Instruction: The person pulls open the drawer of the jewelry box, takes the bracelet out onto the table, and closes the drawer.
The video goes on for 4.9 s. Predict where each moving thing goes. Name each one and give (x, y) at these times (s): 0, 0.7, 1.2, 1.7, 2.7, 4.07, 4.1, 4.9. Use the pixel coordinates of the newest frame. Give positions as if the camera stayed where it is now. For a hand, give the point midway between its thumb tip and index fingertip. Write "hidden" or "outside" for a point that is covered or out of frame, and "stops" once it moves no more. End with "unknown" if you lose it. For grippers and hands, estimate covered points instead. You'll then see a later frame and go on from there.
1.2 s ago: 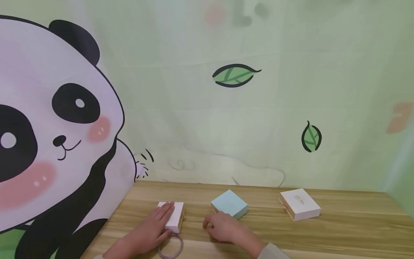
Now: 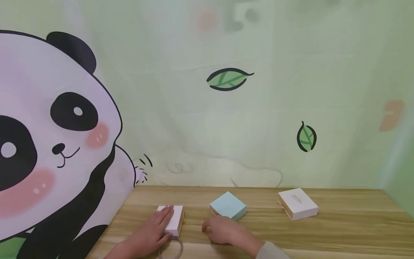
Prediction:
left hand: (174, 214) (174, 214) (174, 214) (166, 215) (214, 250) (223, 206) (223, 206) (229, 201)
right hand: (204, 225) (218, 220) (232, 218) (241, 218) (243, 221) (240, 218) stops

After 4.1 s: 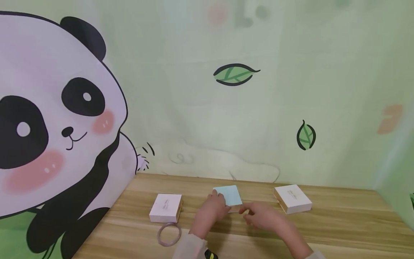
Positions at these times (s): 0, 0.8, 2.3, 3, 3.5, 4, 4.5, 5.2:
left hand: (221, 197) (226, 193) (227, 194) (229, 189) (229, 194) (232, 197) (227, 197) (223, 194)

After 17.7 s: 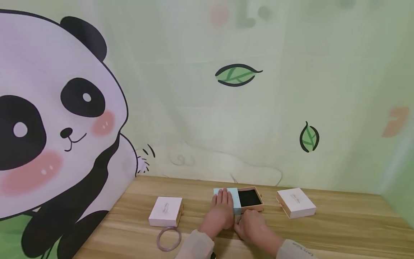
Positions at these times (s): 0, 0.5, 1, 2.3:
right hand: (235, 218) (239, 220) (237, 219) (240, 199)

